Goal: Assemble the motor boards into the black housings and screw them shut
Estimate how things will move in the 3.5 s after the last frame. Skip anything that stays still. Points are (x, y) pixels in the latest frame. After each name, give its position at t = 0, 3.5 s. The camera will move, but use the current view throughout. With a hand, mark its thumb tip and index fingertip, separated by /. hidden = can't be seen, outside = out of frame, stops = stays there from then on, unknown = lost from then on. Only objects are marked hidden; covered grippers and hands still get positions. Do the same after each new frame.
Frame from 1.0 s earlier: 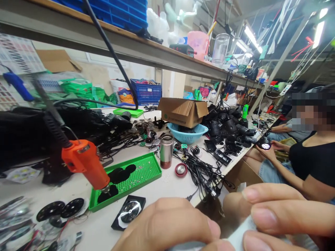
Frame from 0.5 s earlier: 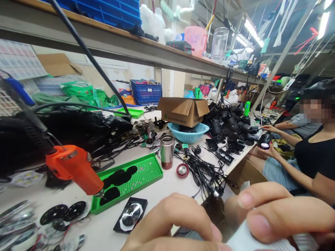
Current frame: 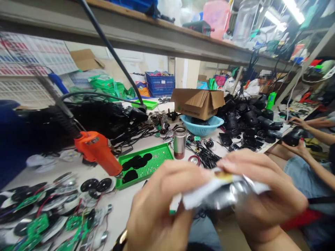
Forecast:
silver and white foil packet: (222, 191) (128, 228)
left hand: (198, 175)/(204, 169) outside
right hand: (228, 176)/(226, 167) (131, 231)/(145, 222)

